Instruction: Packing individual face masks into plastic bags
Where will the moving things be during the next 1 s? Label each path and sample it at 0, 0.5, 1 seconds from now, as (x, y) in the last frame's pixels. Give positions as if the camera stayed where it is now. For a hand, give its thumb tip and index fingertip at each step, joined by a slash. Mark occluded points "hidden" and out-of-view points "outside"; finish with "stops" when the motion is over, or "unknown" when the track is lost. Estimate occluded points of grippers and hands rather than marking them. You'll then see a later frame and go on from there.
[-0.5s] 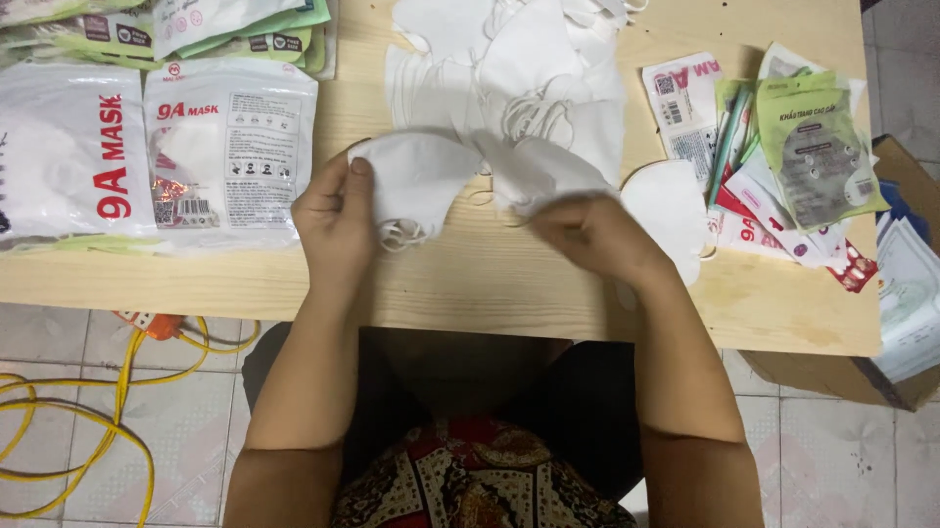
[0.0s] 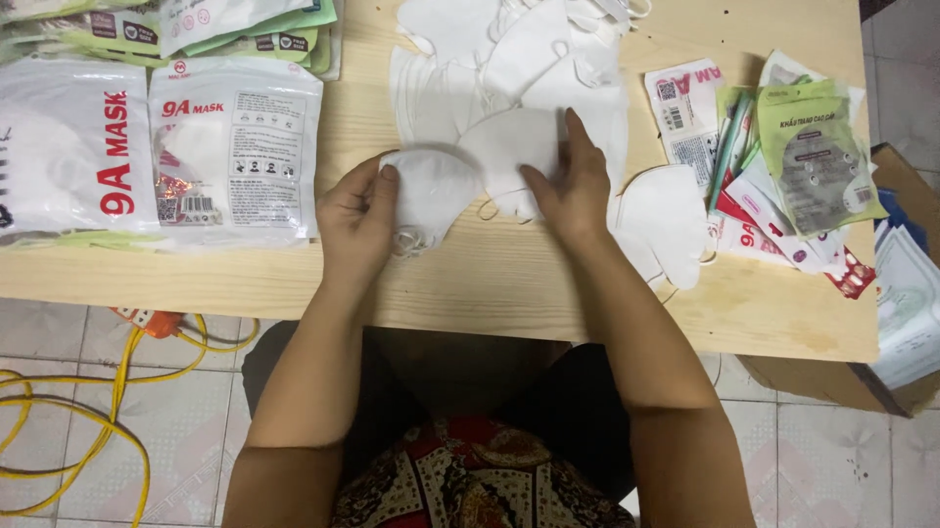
stack of white face masks: (430, 194) (467, 229) (486, 235)
left hand: (388, 169)/(394, 155) (449, 203)/(460, 189) (453, 208)/(468, 195)
right hand: (524, 173)/(573, 112) (486, 216)/(476, 195) (517, 218)/(513, 220)

